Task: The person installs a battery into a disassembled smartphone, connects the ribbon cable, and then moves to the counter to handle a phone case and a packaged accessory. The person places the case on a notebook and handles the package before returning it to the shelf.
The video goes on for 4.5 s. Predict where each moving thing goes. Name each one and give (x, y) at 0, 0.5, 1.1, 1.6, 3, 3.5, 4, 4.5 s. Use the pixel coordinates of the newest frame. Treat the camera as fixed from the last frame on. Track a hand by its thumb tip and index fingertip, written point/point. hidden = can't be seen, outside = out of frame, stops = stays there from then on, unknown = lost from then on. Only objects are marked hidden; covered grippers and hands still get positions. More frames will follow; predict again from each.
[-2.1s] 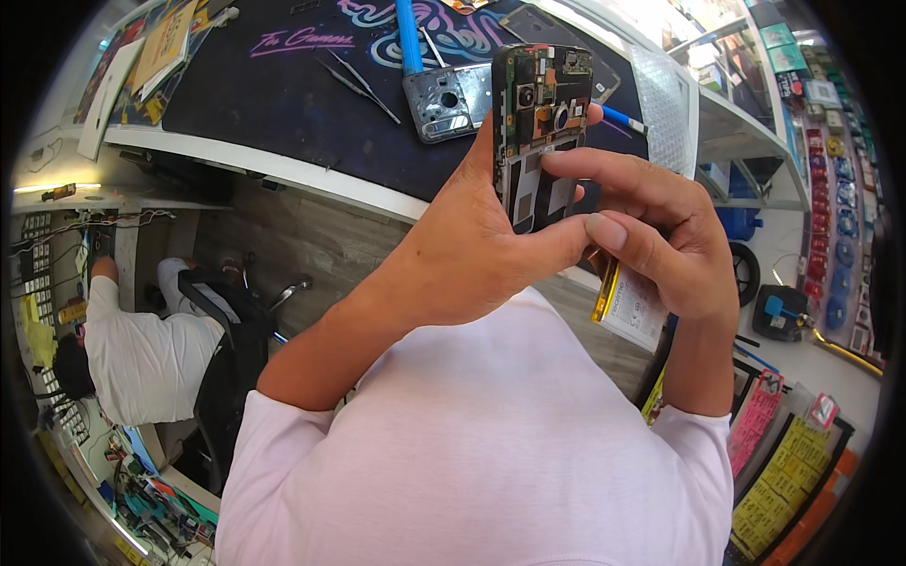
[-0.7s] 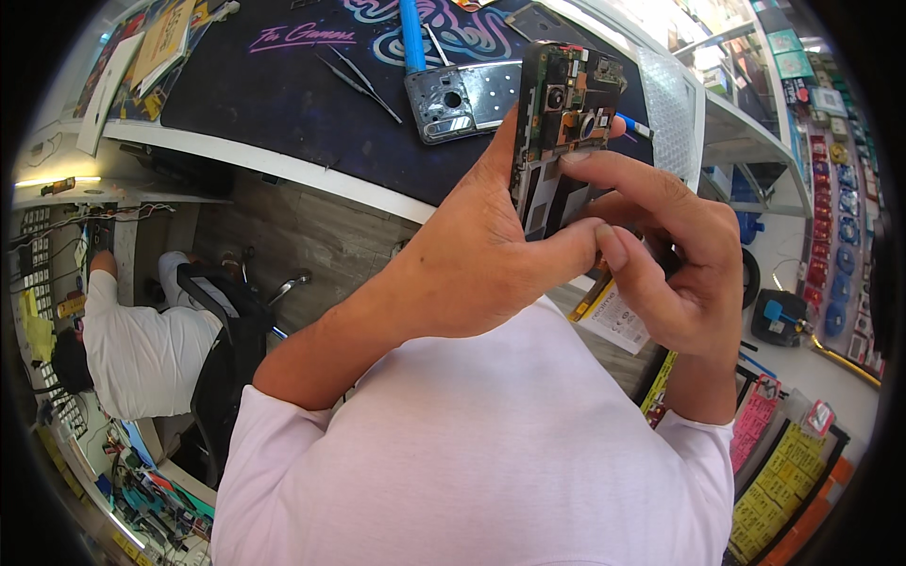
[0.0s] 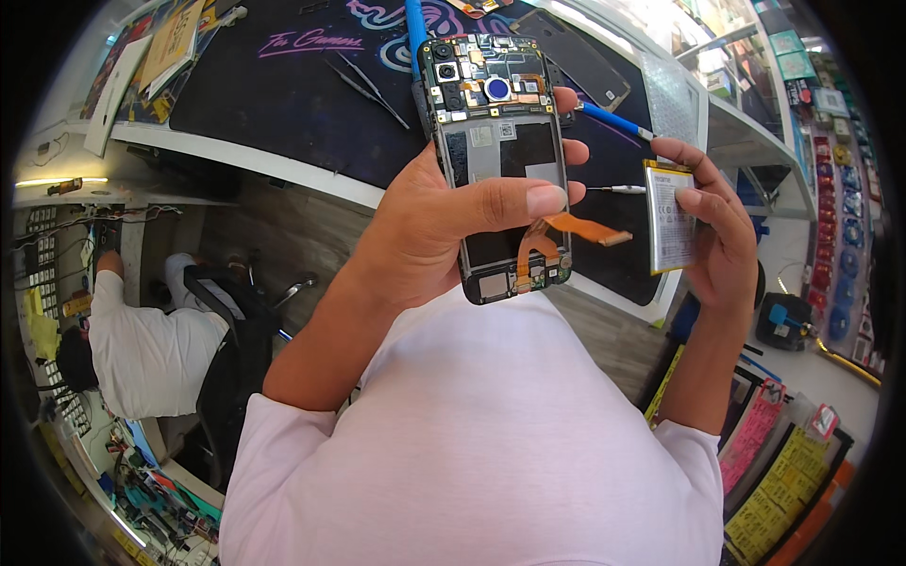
disassembled smartphone: (501, 167) (510, 189) (516, 200) (523, 196) (525, 182) (533, 189) (538, 197) (538, 202)
silver realme battery: (671, 218) (583, 185) (532, 223) (541, 219) (539, 208) (541, 214) (540, 229) (532, 232)
left hand: (556, 192)/(550, 105) (567, 246)/(567, 172) (570, 266)/(563, 175) (592, 270)/(589, 168) (593, 257)/(592, 160) (595, 262)/(596, 164) (591, 270)/(592, 175) (592, 282)/(594, 178)
right hand: (693, 180)/(658, 148) (652, 168)/(627, 115) (567, 195)/(553, 142) (588, 181)/(572, 144) (582, 171)/(569, 141) (579, 178)/(565, 147) (574, 210)/(571, 160) (562, 223)/(567, 183)

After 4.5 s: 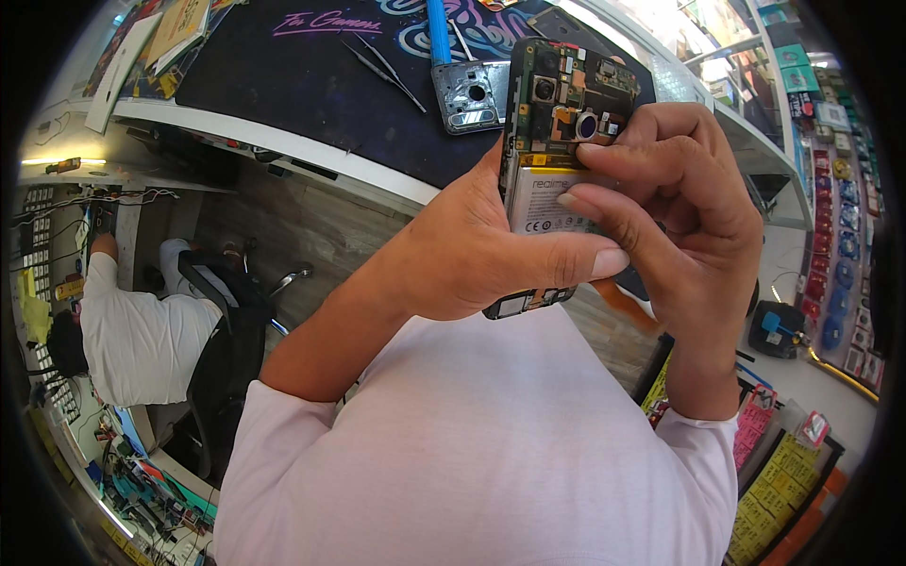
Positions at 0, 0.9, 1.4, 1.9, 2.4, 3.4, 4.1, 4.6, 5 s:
disassembled smartphone: (562, 184) (512, 122) (567, 105) (558, 117) (562, 130) (604, 146) (600, 173) (587, 184) (581, 192)
silver realme battery: (555, 214) (516, 159) (570, 137) (557, 152) (557, 158) (593, 178) (585, 211) (573, 223) (567, 232)
left hand: (616, 262)/(614, 167) (527, 137)/(552, 50) (570, 151)/(557, 92) (564, 173)/(558, 130) (562, 166)/(558, 131) (575, 207)/(563, 182) (615, 189)/(603, 135) (611, 193)/(601, 124) (605, 195)/(596, 132)
right hand: (583, 207)/(591, 167) (612, 181)/(607, 158) (606, 185)/(584, 148) (614, 182)/(620, 158) (644, 178)/(626, 166) (616, 212)/(610, 180) (591, 229)/(594, 209) (575, 237)/(581, 213) (571, 248)/(578, 222)

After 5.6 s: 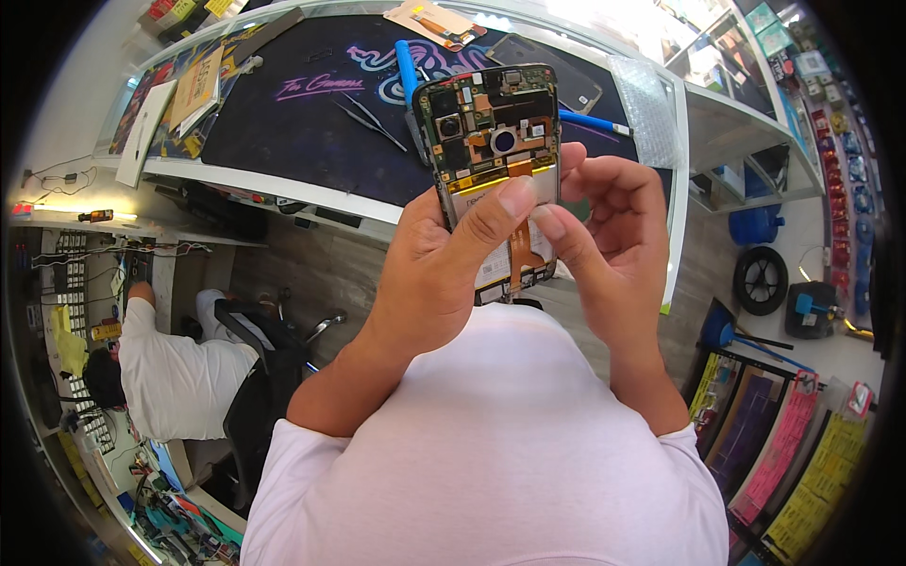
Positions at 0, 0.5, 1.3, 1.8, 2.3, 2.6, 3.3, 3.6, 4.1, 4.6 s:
disassembled smartphone: (500, 184) (495, 181) (481, 166) (473, 168) (483, 178) (485, 182) (475, 190) (459, 183) (444, 190) (427, 182)
silver realme battery: (507, 224) (492, 224) (477, 207) (466, 209) (482, 225) (482, 230) (471, 235) (458, 225) (451, 237) (435, 227)
left hand: (526, 180)/(545, 138) (515, 205)/(524, 155) (497, 193)/(510, 140) (493, 197)/(509, 134) (499, 226)/(508, 142) (502, 230)/(512, 148) (488, 230)/(500, 152) (477, 215)/(485, 135) (461, 209)/(486, 135) (444, 194)/(467, 128)
right hand: (548, 212)/(575, 161) (552, 204)/(544, 158) (537, 204)/(519, 151) (541, 208)/(516, 148) (532, 224)/(503, 155) (530, 236)/(510, 164) (532, 240)/(502, 173) (519, 222)/(478, 161) (532, 199)/(490, 152) (505, 204)/(468, 151)

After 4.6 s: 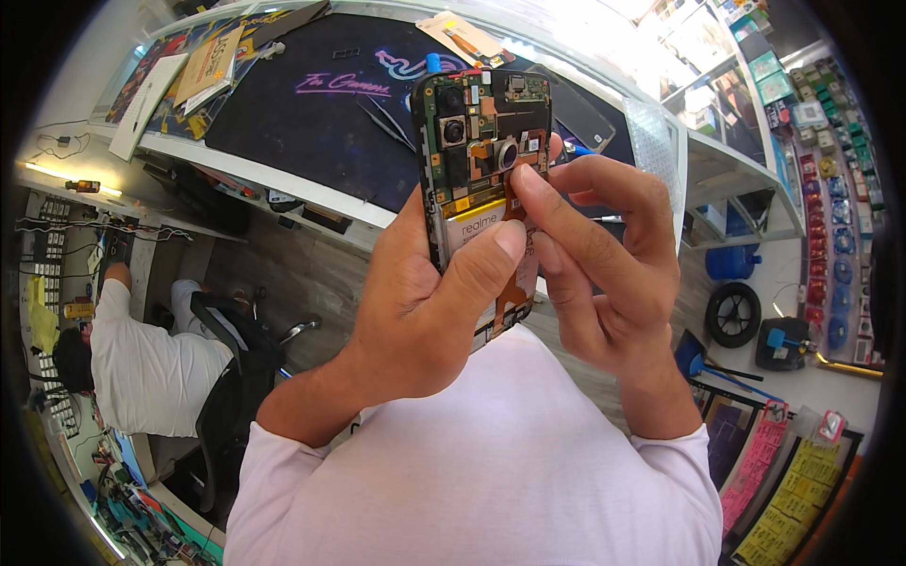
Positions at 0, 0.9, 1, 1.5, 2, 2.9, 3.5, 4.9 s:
disassembled smartphone: (487, 207) (413, 165) (390, 166) (221, 229) (237, 300) (291, 351) (179, 379) (99, 324)
silver realme battery: (490, 252) (421, 199) (399, 195) (233, 248) (248, 310) (301, 354) (189, 382) (101, 318)
left hand: (511, 223)/(526, 160) (392, 156)/(443, 89) (393, 172)/(432, 112) (217, 237)/(255, 174) (223, 298)/(247, 270) (279, 344)/(288, 310) (174, 383)/(177, 357) (101, 315)/(102, 319)
right hand: (553, 237)/(529, 183) (461, 247)/(448, 223) (438, 236)/(426, 223) (312, 224)/(303, 249) (293, 288)/(295, 305) (373, 352)/(374, 363) (272, 279)/(321, 319) (102, 219)/(106, 223)

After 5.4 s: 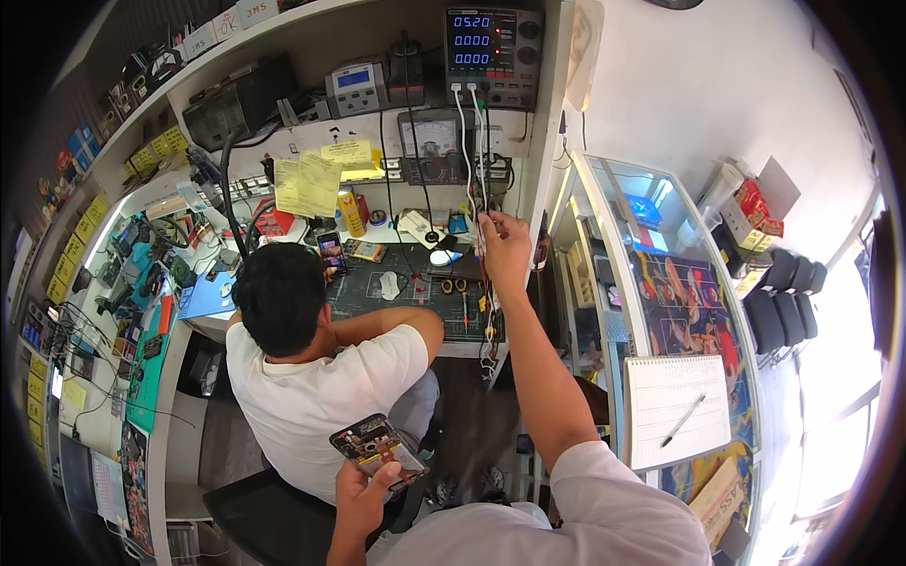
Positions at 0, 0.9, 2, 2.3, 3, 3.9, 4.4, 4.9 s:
disassembled smartphone: (381, 453) (423, 388) (420, 402) (427, 413) (439, 411) stops
silver realme battery: (392, 464) (425, 395) (428, 411) (434, 420) (448, 419) stops
black charging cable: hidden (531, 510) (561, 458) (505, 464) (506, 455) (498, 444) (489, 449) (490, 453)
left hand: (396, 467)/(387, 449) (413, 385)/(426, 361) (418, 405)/(425, 372) (423, 415)/(429, 383) (444, 416)/(441, 386) (445, 415)/(444, 388) (448, 413)/(450, 391) (449, 415)/(450, 396)
right hand: (483, 220)/(491, 217) (530, 489)/(525, 492) (547, 471)/(530, 451) (509, 478)/(501, 467) (510, 471)/(511, 464) (495, 458)/(488, 449) stops

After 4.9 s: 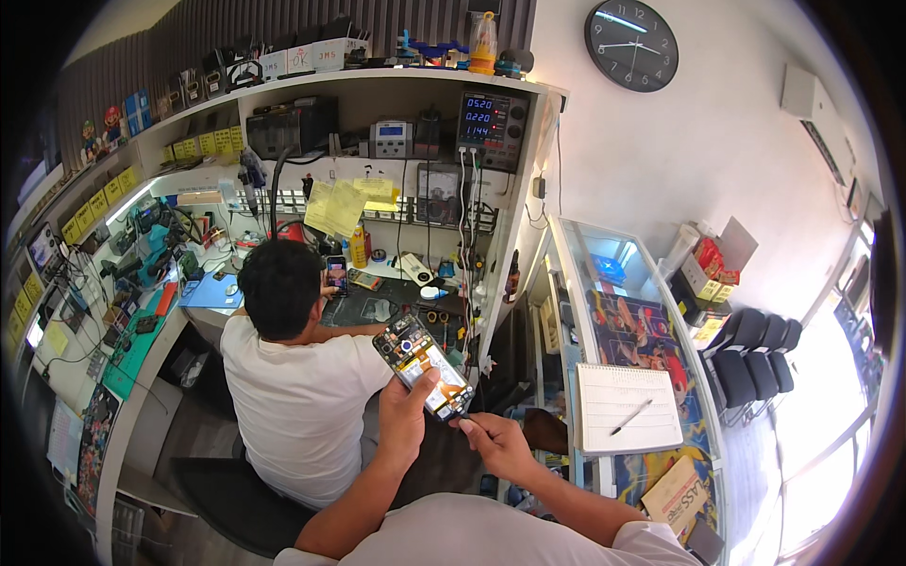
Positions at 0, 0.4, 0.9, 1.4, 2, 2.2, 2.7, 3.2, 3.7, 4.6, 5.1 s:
disassembled smartphone: (425, 368) (423, 370) (424, 369) (422, 371) (437, 451) (461, 475) (414, 380) (418, 375) (424, 378) (442, 377) (434, 371)
left hand: (432, 372)/(433, 364) (431, 372)/(432, 367) (431, 374)/(432, 367) (431, 374)/(433, 367) (458, 448)/(456, 429) (469, 477)/(472, 458) (423, 394)/(422, 377) (422, 381)/(424, 369) (427, 376)/(429, 363) (426, 359)/(445, 359) (427, 354)/(443, 355)
right hand: (463, 424)/(453, 423) (463, 425)/(452, 427) (463, 426)/(452, 428) (461, 429)/(452, 429) (474, 430)/(458, 416) (491, 430)/(464, 406) (464, 437)/(464, 425) (466, 431)/(467, 427) (476, 434)/(487, 442) (480, 432)/(463, 418) (476, 417)/(470, 414)

